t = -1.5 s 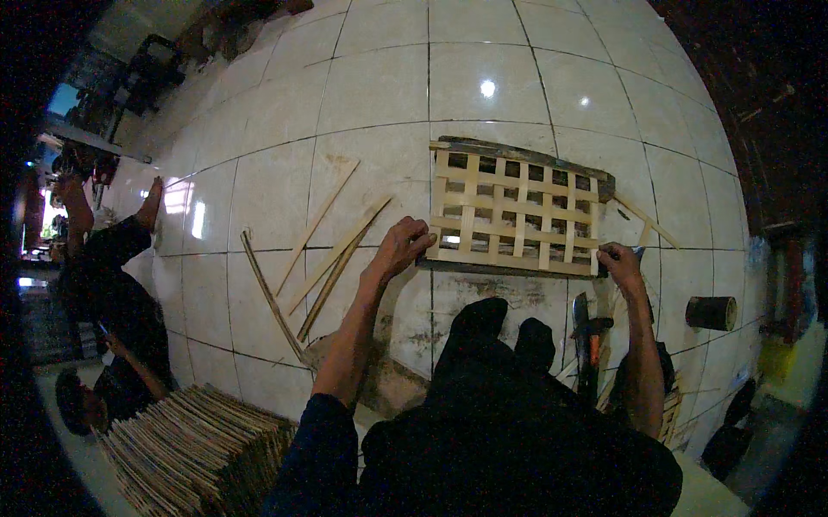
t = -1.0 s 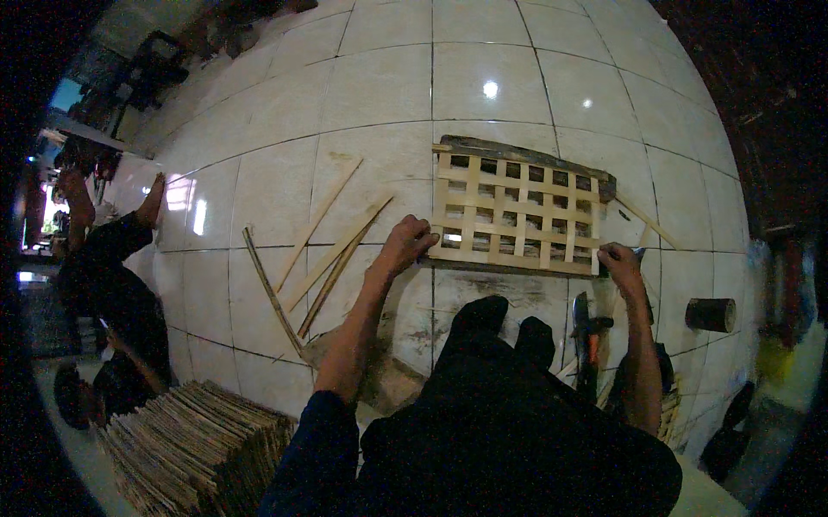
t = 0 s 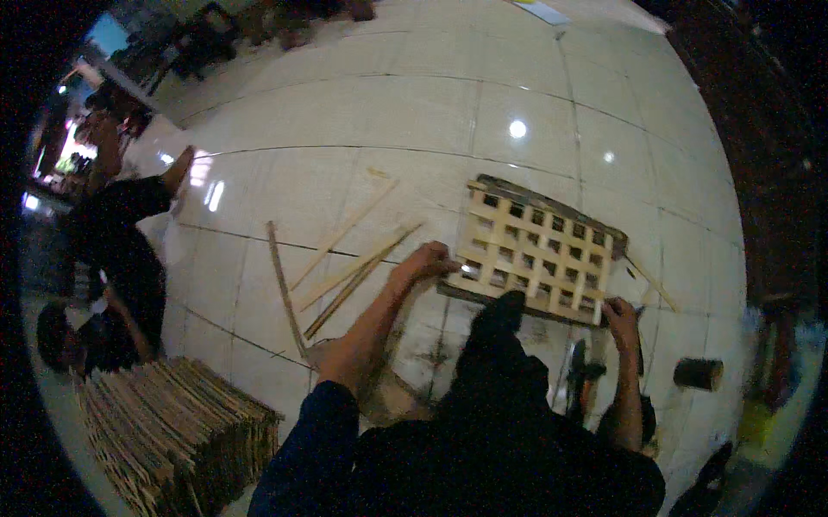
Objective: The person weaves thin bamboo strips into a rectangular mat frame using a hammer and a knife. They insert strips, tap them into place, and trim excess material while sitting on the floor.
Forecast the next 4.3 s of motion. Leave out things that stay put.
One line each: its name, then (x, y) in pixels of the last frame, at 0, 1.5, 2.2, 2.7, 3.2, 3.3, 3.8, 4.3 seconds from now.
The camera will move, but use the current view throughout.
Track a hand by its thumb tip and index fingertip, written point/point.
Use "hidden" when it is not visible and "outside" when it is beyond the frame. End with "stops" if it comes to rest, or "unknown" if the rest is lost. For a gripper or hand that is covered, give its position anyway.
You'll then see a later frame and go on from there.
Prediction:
split bamboo edge strip: (353, 284) (354, 284) (508, 277) (559, 291) (541, 302) stops
left hand: (459, 269)/(440, 267) (370, 270)/(364, 260) (522, 286)/(542, 267) (522, 292)/(535, 274) (512, 300)/(520, 284) (513, 301)/(522, 286) (510, 301)/(515, 289) (504, 296)/(513, 286)
right hand: (607, 306)/(609, 305) (618, 308)/(613, 308) (576, 275)/(575, 270) (614, 307)/(612, 306) (592, 320)/(593, 318) stops

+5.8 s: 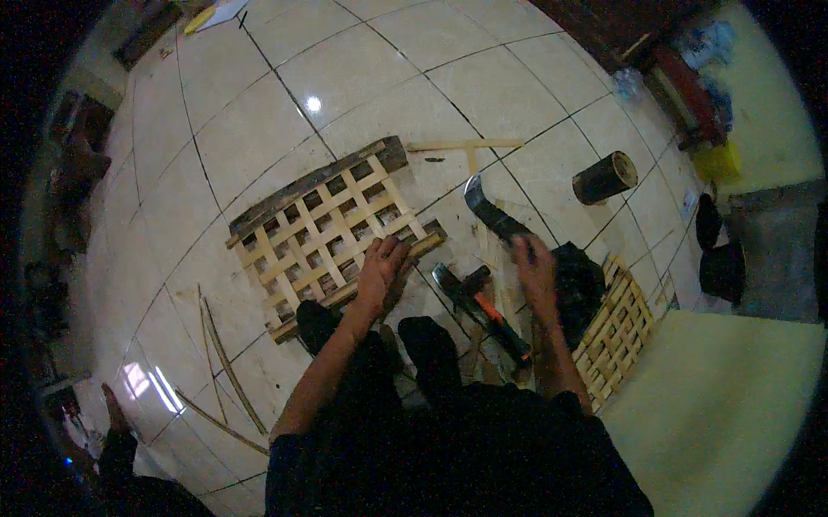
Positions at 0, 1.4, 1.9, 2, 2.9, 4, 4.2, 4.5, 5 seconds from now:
claw hammer with orange and black handle: (489, 308) (489, 308) (489, 308) (489, 308) (489, 308) (487, 276) (474, 275) (461, 276) (463, 265)
left hand: (410, 261)/(407, 247) (423, 261)/(427, 238) (418, 257)/(413, 241) (416, 259)/(411, 241) (415, 284)/(417, 276) (422, 247)/(422, 239) stops
right hand: (515, 241)/(516, 239) (574, 277)/(582, 269) (584, 281)/(591, 274) (583, 282)/(589, 275) (466, 297)/(470, 283) (489, 293)/(484, 282) (476, 290)/(474, 281) (463, 286)/(462, 280) (462, 281)/(463, 278)

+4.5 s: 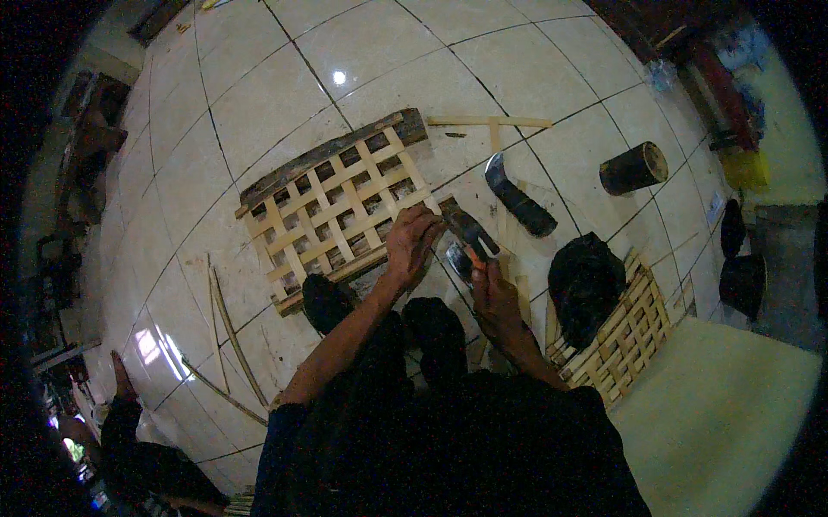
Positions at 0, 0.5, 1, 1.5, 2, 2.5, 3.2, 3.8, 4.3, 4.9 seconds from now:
claw hammer with orange and black handle: (476, 260) (479, 248) (470, 243) (490, 241) (473, 247) (499, 272) (522, 260) (522, 260) (518, 262) (513, 264)
left hand: (436, 228)/(437, 220) (435, 230)/(434, 219) (431, 225)/(423, 220) (433, 232)/(428, 219) (433, 233)/(426, 216) (416, 257)/(413, 240) (280, 308)/(275, 302) (291, 304)/(285, 296) (372, 275)/(361, 256) (302, 293)/(297, 288)
right hand: (476, 270)/(476, 264) (476, 265)/(478, 262) (473, 259)/(471, 257) (472, 265)/(475, 249) (475, 265)/(481, 263) (506, 291)/(510, 282) (572, 268)/(578, 259) (591, 263)/(600, 253) (470, 251)/(464, 246) (485, 278)/(490, 258)

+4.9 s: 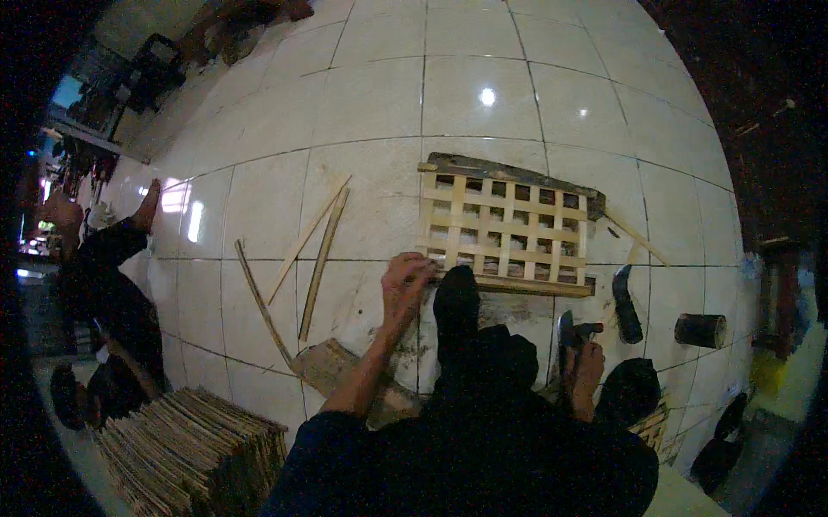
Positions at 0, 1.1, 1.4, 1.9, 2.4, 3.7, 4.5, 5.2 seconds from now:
claw hammer with orange and black handle: (586, 349) (472, 301) (462, 294) (469, 288) (474, 281) (453, 293) (570, 349) (585, 345)
left hand: (438, 272)/(435, 265) (421, 280)/(416, 273) (420, 284)/(415, 275) (411, 275)/(404, 259) (411, 272)/(409, 253) (410, 270)/(407, 254) (498, 281)/(510, 265) (497, 282)/(511, 266)
right hand: (572, 348)/(584, 335) (474, 313)/(479, 309) (455, 302)/(465, 301) (466, 298)/(469, 296) (471, 299)/(468, 286) (457, 303)/(465, 294) (566, 365)/(574, 361) (496, 335)/(496, 321)

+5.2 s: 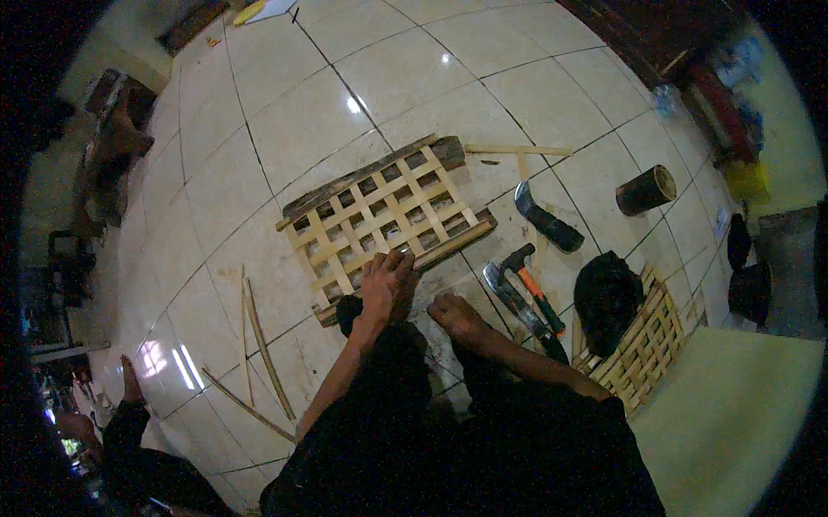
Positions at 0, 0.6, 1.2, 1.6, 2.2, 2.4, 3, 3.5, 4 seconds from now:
claw hammer with orange and black handle: (529, 282) (529, 282) (528, 278) (529, 280) (502, 297) (474, 292) (471, 289) (478, 286) (484, 302)
left hand: (408, 277)/(411, 256) (439, 293)/(441, 292) (415, 265)/(415, 264) (414, 262)/(409, 255) (424, 265)/(421, 260) (426, 265)/(422, 258) (424, 266)/(422, 259) (417, 272)/(410, 259) (416, 273)/(408, 262)
right hand: (441, 322)/(433, 310) (445, 288)/(451, 275) (524, 299)/(529, 284) (543, 308)/(549, 298) (492, 307)/(496, 297) (476, 306)/(477, 296) (468, 297)/(471, 293) (463, 301)/(468, 287) (462, 302)/(464, 288)

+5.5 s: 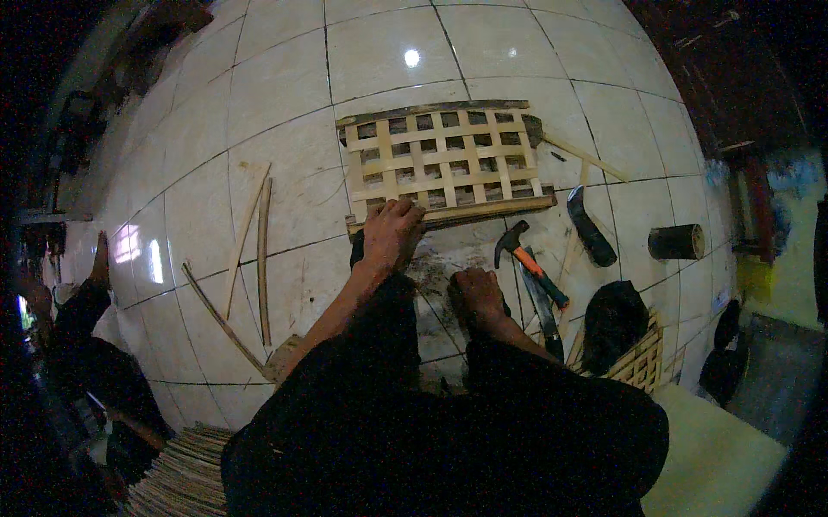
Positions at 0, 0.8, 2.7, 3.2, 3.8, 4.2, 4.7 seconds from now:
woven bamboo lattice panel: (444, 163) (444, 160) (444, 160) (444, 160) (444, 160) (444, 160) (454, 147)
split bamboo edge strip: (452, 213) (457, 213) (457, 213) (457, 213) (457, 213) (457, 213) (468, 197)
claw hammer with orange and black handle: (528, 261) (524, 261) (472, 254) (485, 260) (468, 238) (518, 258) (550, 278)
left hand: (417, 228)/(417, 211) (431, 255)/(439, 245) (419, 230)/(416, 213) (417, 223)/(414, 206) (416, 224)/(412, 204) (408, 215)/(403, 199) (428, 201)/(426, 180)
right hand: (458, 294)/(458, 281) (496, 272)/(498, 258) (471, 262)/(472, 253) (469, 259)/(472, 256) (463, 259)/(468, 247) (523, 274)/(531, 272) (532, 324)/(545, 313)

